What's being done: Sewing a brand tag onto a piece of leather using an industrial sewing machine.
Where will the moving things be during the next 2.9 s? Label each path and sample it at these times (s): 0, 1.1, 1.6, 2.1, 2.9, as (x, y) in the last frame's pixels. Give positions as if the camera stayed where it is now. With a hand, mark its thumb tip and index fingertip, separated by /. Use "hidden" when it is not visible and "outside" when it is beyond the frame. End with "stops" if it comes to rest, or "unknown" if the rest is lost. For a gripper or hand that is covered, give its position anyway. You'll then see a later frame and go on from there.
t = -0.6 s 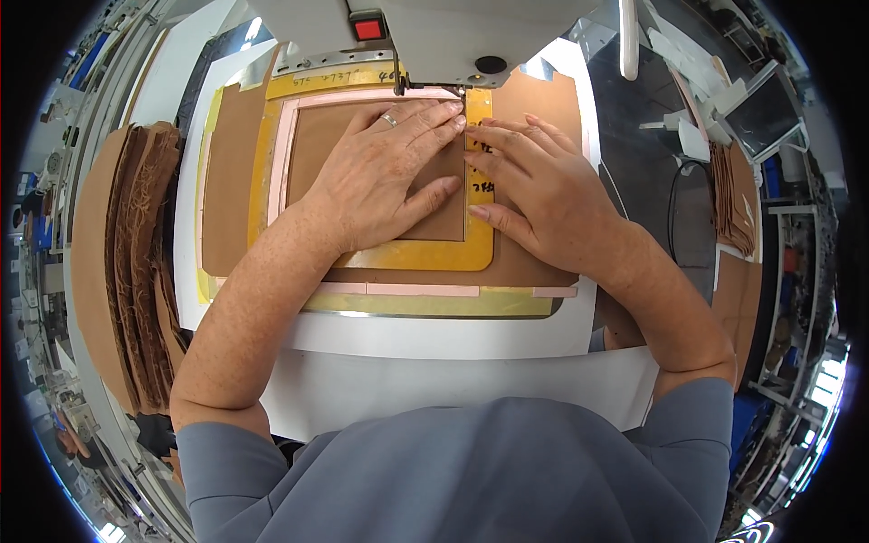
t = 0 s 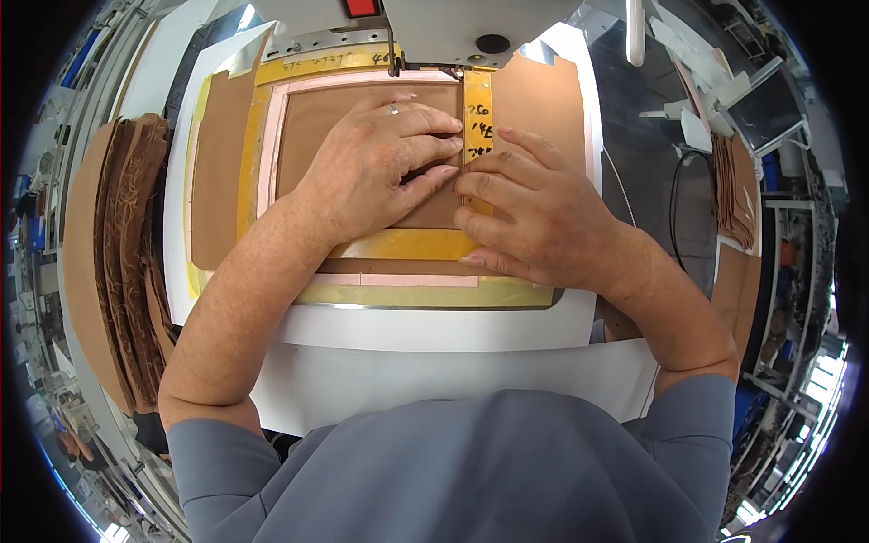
yellow sewing template holding brown leather: (373, 166) (376, 167) (375, 164) (374, 160) (384, 123)
left hand: (435, 178)/(455, 144) (425, 177)/(454, 144) (436, 178)/(452, 131) (431, 177)/(456, 127) (440, 135)/(453, 106)
right hand: (470, 265)/(473, 223) (475, 244)/(477, 229) (472, 256)/(468, 229) (474, 256)/(470, 228) (472, 218)/(465, 182)

